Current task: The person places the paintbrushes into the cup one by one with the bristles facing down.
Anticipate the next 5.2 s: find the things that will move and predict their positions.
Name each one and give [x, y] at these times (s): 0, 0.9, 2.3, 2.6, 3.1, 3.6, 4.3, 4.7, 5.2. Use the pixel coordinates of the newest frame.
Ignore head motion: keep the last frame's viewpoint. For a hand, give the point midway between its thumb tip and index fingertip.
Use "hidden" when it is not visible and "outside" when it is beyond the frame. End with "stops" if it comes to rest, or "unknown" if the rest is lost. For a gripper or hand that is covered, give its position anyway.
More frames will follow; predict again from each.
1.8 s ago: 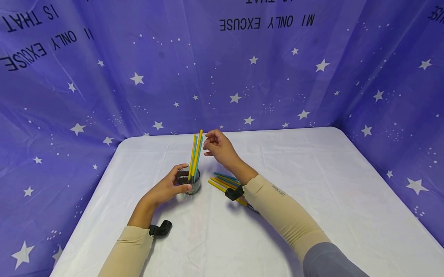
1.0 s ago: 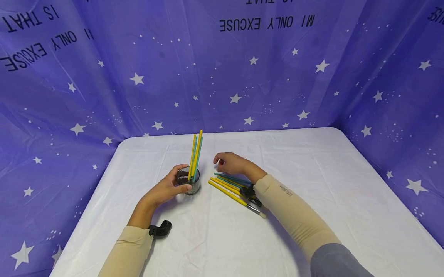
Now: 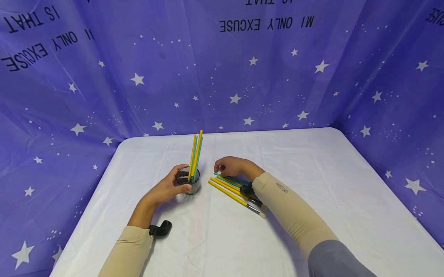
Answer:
teal paintbrush: [239, 182] [238, 182] [238, 169] [234, 163] [223, 155] [213, 144] [202, 155] [200, 160] [200, 160]
right hand: [219, 175] [220, 173] [219, 154] [217, 143] [217, 129] [219, 116] [208, 131] [205, 135] [209, 143]

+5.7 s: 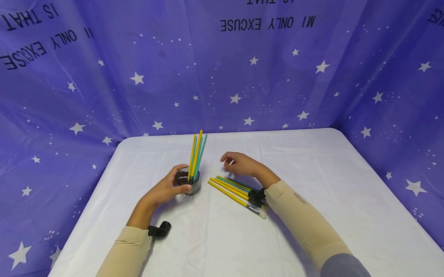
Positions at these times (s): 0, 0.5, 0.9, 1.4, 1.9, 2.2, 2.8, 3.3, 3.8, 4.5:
short teal paintbrush: [244, 187] [244, 187] [244, 187] [245, 188] [245, 187] [245, 187] [246, 183] [245, 174] [238, 165] [221, 150]
right hand: [222, 166] [229, 176] [229, 180] [230, 180] [231, 180] [230, 181] [231, 175] [229, 161] [227, 146] [225, 122]

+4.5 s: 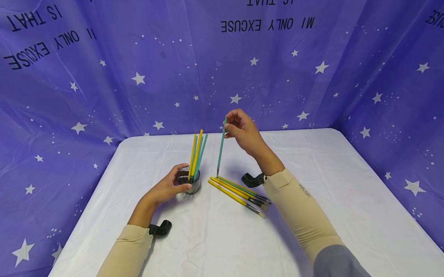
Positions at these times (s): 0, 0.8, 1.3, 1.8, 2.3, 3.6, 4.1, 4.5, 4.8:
short teal paintbrush: [221, 149] [203, 157] [202, 161] stops
right hand: [226, 122] [210, 136] [208, 143] [216, 154] [220, 171] [221, 179] [223, 179] [223, 177] [224, 171]

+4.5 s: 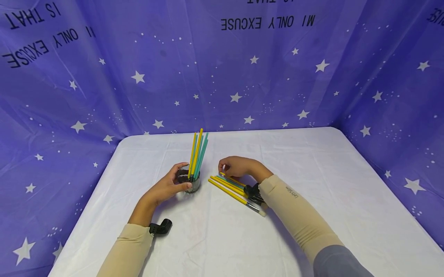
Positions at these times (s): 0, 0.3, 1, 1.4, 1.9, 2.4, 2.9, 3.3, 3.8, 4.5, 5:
thin yellow paintbrush: [241, 184] [242, 181] [236, 172] [225, 162] [216, 146] [205, 154] [202, 160] stops
right hand: [223, 176] [224, 170] [223, 147] [224, 134] [227, 123] [213, 133] [208, 143] [210, 143] [215, 155] [218, 172] [218, 177]

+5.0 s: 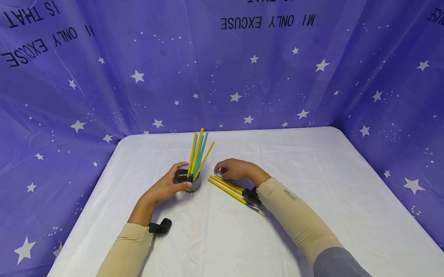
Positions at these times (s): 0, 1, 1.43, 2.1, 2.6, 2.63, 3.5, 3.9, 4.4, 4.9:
long teal paintbrush: [240, 188] [240, 188] [241, 186] [239, 176] [233, 172] [233, 171] [211, 149] [204, 155] [201, 159] [201, 160]
right hand: [218, 176] [220, 179] [222, 176] [222, 161] [223, 146] [223, 145] [224, 128] [215, 136] [209, 137] [211, 139]

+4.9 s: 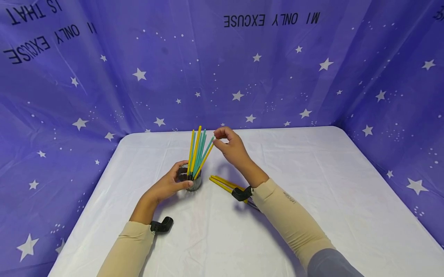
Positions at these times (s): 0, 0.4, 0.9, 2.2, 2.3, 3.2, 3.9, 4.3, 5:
yellow flat paintbrush: [239, 188] [239, 188] [239, 188] [240, 188] [240, 188] [241, 186] [241, 177] [236, 168] [219, 146]
right hand: [213, 138] [220, 148] [219, 173] [220, 180] [220, 180] [222, 176] [224, 160] [224, 142] [231, 121]

